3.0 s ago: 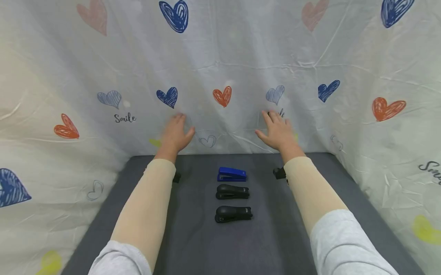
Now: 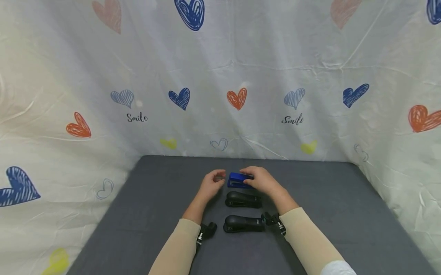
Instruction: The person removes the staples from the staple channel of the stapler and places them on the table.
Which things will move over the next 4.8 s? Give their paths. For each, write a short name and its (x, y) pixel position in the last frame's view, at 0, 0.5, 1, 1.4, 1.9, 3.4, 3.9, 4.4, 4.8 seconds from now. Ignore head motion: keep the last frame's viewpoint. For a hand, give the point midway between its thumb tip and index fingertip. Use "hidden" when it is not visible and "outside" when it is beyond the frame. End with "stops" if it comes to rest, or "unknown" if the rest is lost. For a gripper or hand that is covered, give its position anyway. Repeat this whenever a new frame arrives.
blue stapler: (239, 180) (238, 180) (238, 180) (237, 180) (238, 179) (244, 181) (245, 181) stops
left hand: (223, 175) (227, 181) stops
right hand: (240, 176) (240, 177) (239, 178) (238, 178) (239, 177) (250, 172) (253, 171) (257, 172) (259, 172)

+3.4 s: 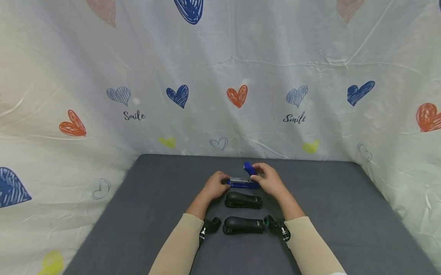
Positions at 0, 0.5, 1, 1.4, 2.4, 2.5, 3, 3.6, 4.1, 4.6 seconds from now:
blue stapler: (244, 181) (245, 181) (247, 182) (249, 182) (255, 182) stops
right hand: (251, 172) (254, 171) (257, 172) (259, 172) (270, 177) (271, 178) (275, 177) (278, 173) (276, 162) (261, 163)

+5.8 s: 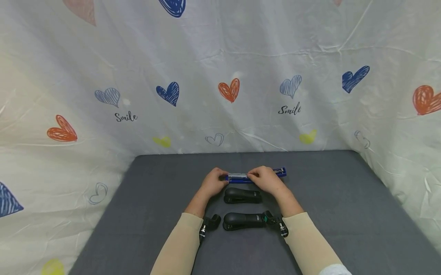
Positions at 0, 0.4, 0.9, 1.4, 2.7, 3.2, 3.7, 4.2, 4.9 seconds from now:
blue stapler: (246, 179) (245, 179) (246, 179) (245, 179) (251, 179) (254, 178) stops
silver staple strip: hidden hidden (242, 174) (242, 174) (249, 168) (256, 162) (268, 159) (277, 158) (289, 162)
right hand: (246, 176) (245, 177) (244, 175) (243, 172) (250, 169) (259, 164) (270, 160) (280, 160) (292, 162)

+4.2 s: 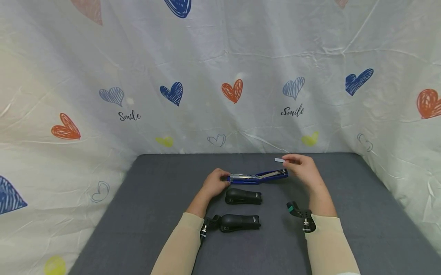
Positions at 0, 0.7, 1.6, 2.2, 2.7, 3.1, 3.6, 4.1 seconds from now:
silver staple strip: (280, 160) (292, 163) (298, 174) (295, 180) stops
right hand: (282, 161) (294, 164) (301, 175) (299, 181) (298, 180) (297, 170) (296, 157) (281, 152)

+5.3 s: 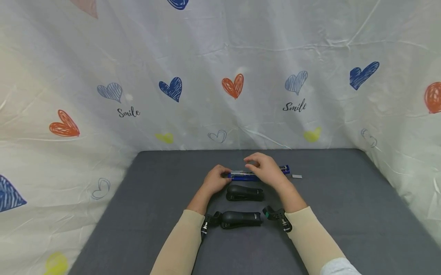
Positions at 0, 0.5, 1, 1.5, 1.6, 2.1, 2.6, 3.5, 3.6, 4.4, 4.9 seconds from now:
blue stapler: (252, 176) (267, 171) (268, 172) (270, 171) (269, 171) (268, 171) (269, 171) (254, 176) (256, 176) stops
silver staple strip: hidden hidden (235, 173) (234, 172) (234, 172) (233, 171) (234, 171) (240, 166) (242, 164) (268, 154) (286, 155)
right hand: (243, 164) (240, 175) (240, 177) (238, 173) (237, 173) (236, 172) (236, 171) (243, 165) (245, 164) (273, 154) (290, 154)

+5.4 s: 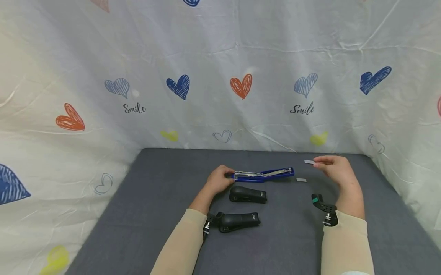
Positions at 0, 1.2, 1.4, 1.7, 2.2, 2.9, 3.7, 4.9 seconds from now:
blue stapler: (263, 176) (263, 176) (263, 176) (263, 176) (263, 176) (247, 177) (263, 174) (264, 175)
silver staple strip: (309, 162) (316, 180) stops
left hand: (233, 176) (233, 176) (233, 176) (233, 176) (232, 176) (233, 176) (232, 176) (231, 199)
right hand: (312, 162) (320, 182) (321, 181) (320, 168) (289, 158) (246, 176) (233, 192) (232, 194)

